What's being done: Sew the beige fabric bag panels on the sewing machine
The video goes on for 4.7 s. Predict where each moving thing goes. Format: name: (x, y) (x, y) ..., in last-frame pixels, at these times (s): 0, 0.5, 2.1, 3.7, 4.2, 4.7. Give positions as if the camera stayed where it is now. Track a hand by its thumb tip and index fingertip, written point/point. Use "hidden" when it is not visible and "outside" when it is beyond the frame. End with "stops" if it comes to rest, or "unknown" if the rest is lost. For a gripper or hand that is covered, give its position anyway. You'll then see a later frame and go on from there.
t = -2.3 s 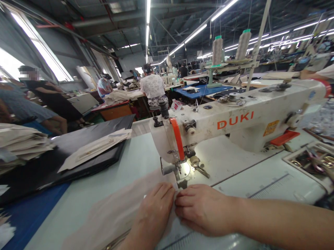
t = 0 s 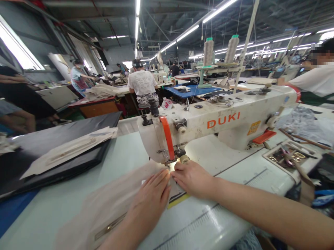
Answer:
beige zippered fabric panel: (116, 207) (116, 209) outside (72, 152) stops
left hand: (167, 186)/(172, 176) (167, 187)/(173, 175) outside unknown
right hand: (173, 179)/(175, 178) (174, 180)/(175, 179) (173, 200)/(171, 206) (174, 197)/(170, 202) (173, 196)/(170, 201) (173, 191)/(170, 198)

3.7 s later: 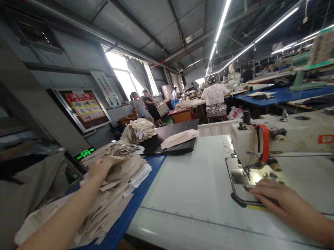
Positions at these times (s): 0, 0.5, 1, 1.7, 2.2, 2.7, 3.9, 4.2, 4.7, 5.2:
beige zippered fabric panel: (119, 169) (168, 170) (196, 195) (205, 197) (206, 196) (206, 196) (203, 190) (202, 186) (203, 182) (205, 179)
small white label: hidden hidden hidden hidden hidden (140, 173) (239, 188) (242, 187) (244, 188) (246, 186)
left hand: (118, 152)/(114, 154) (181, 164)/(184, 163) (224, 191)/(225, 184) (171, 176)/(173, 169) (143, 176)/(145, 181) (139, 173)/(139, 176) (229, 186)/(237, 192) (232, 184)/(238, 191) (233, 185)/(243, 190) (237, 182)/(245, 188)
right hand: (255, 195)/(250, 199) (256, 193)/(251, 197) (256, 189)/(250, 194) (251, 217)/(240, 216) (251, 216)/(240, 214) (251, 215)/(239, 214) (252, 213)/(247, 210) (252, 215)/(249, 212) (251, 217)/(253, 215) (252, 218)/(253, 216)

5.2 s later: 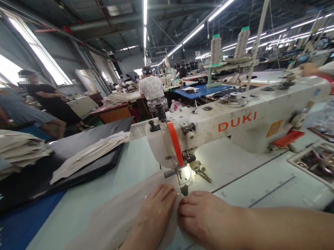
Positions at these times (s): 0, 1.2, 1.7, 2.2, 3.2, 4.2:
beige zippered fabric panel: (125, 218) (127, 218) (125, 221) (128, 217) (132, 207) (133, 206)
small white label: (178, 194) (176, 191) (163, 195) (165, 190) (167, 183) (167, 183)
left hand: (169, 196)/(177, 196) (167, 199)/(178, 195) (172, 209)/(179, 192) (177, 202)/(182, 187) (177, 193)/(183, 182) (178, 192)/(182, 181)
right hand: (185, 235)/(186, 229) (184, 207)/(187, 207) (181, 196)/(184, 195) (183, 189)/(185, 191) (185, 183)/(187, 185) (185, 185)/(187, 187)

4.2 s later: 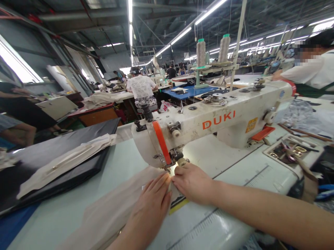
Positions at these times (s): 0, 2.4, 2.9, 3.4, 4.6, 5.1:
beige zippered fabric panel: (120, 212) (68, 163) stops
beige zippered fabric panel: hidden hidden hidden hidden (106, 248) (113, 249)
left hand: (167, 191)/(172, 181) outside unknown
right hand: (174, 184)/(177, 186) (175, 204)/(172, 211) (173, 202)/(172, 210) (173, 203)/(173, 210) (170, 209)/(166, 212) (171, 233)/(163, 243)

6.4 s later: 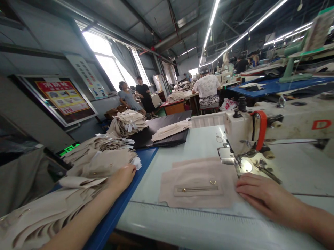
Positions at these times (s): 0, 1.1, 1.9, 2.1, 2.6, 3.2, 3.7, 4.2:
beige zippered fabric panel: (197, 184) (193, 179) (194, 178) (194, 177) (194, 173) (195, 170) (193, 173) (194, 178)
small white label: (136, 164) (225, 176) (227, 174) (227, 167) (232, 171) (233, 170) (219, 167) (220, 167)
left hand: (133, 169)/(135, 174) (218, 174)/(222, 180) (220, 176)/(223, 183) (223, 168)/(226, 174) (225, 171)/(230, 177) (229, 169)/(234, 176) (229, 172)/(233, 178) (229, 174)/(232, 179)
right hand: (243, 194)/(236, 198) (239, 189)/(232, 187) (241, 194)/(236, 193) (240, 195)/(236, 194) (240, 195)/(237, 193) (239, 196)/(238, 194) (241, 195)/(236, 195) (242, 192)/(235, 195)

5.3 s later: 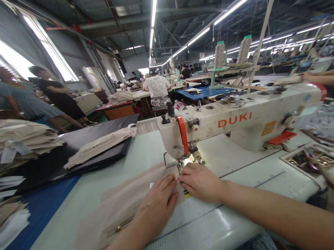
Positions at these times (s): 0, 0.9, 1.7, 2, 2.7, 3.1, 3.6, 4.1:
beige zippered fabric panel: (130, 208) (137, 196) (138, 200) (138, 202) (141, 201) (138, 193) (139, 190) (138, 189)
small white label: (163, 183) (169, 176) (169, 181) (169, 182) (170, 184) (169, 175) (169, 172) (169, 172)
left hand: (173, 192)/(177, 181) (180, 183)/(183, 174) (180, 192)/(183, 180) (181, 195)/(184, 183) (182, 198)/(186, 184) (181, 185)/(185, 175) (180, 181)/(184, 172) (181, 179)/(184, 171)
right hand: (181, 184)/(182, 184) (184, 176)/(185, 177) (183, 179)/(184, 179) (184, 180)/(185, 180) (186, 179)/(187, 179) (186, 171)/(189, 174) (186, 173)/(187, 174) (187, 175)/(188, 175)

